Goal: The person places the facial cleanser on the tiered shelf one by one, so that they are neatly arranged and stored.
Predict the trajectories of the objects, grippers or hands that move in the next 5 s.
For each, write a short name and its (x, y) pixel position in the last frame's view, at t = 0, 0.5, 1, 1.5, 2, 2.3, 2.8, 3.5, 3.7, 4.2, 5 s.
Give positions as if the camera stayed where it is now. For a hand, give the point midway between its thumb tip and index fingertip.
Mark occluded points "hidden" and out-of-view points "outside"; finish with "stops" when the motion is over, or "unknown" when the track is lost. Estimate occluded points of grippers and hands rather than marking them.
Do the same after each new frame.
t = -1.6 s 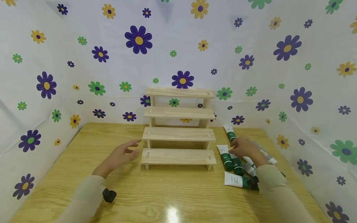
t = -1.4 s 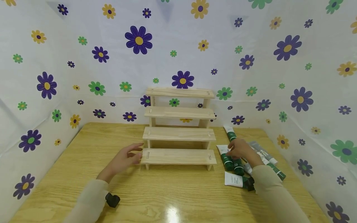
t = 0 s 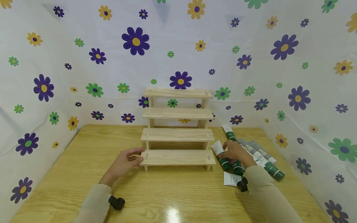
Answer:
white and green cleanser tube: (221, 155) (230, 137) (228, 106) (210, 92) (195, 85) (190, 82) (178, 78) (168, 79) (167, 79) (162, 79) (161, 79)
right hand: (222, 152) (229, 134) (230, 104) (212, 91) (198, 85) (192, 81) (181, 79) (171, 79) (170, 79) (166, 80) (179, 83)

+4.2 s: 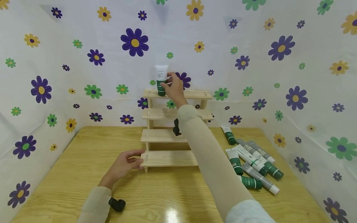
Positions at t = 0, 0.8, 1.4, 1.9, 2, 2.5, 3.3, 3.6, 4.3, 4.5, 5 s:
right hand: (165, 80) (179, 83) (205, 95) (219, 101) (220, 102) (224, 110) (230, 129) (232, 132) (232, 134) (230, 134) (227, 136)

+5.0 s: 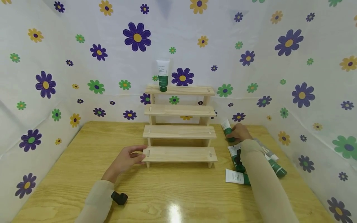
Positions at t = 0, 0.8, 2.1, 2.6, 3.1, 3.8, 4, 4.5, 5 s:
white and green cleanser tube: (228, 131) (226, 127) (231, 108) (233, 95) (225, 83) (205, 76) (202, 74) (194, 76) (190, 77)
right hand: (230, 133) (228, 130) (232, 112) (233, 100) (226, 90) (208, 83) (205, 82) (196, 83) (192, 83)

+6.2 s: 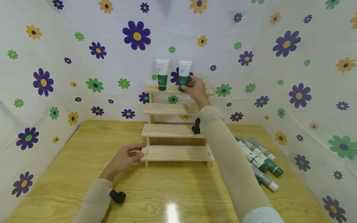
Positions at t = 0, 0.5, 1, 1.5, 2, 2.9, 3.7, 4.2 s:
right hand: (186, 82) (186, 83) (186, 82) (185, 83) (187, 84) (210, 89) (228, 111) (237, 124)

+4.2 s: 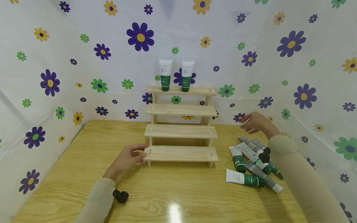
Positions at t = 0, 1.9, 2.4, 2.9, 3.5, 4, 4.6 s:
gray cleanser tube: (252, 146) (252, 146) (252, 144) (251, 138) (247, 124) (243, 107) (237, 94)
right hand: (240, 125) (254, 145) (254, 144) (253, 138) (249, 127) (245, 111) (238, 98)

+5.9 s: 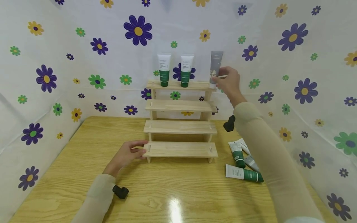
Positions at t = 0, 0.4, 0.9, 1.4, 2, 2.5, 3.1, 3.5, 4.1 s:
gray cleanser tube: (215, 69) (209, 70) stops
right hand: (215, 75) (209, 75) (208, 76) (208, 76) (218, 89) (230, 116) (240, 152) (243, 161) (244, 169)

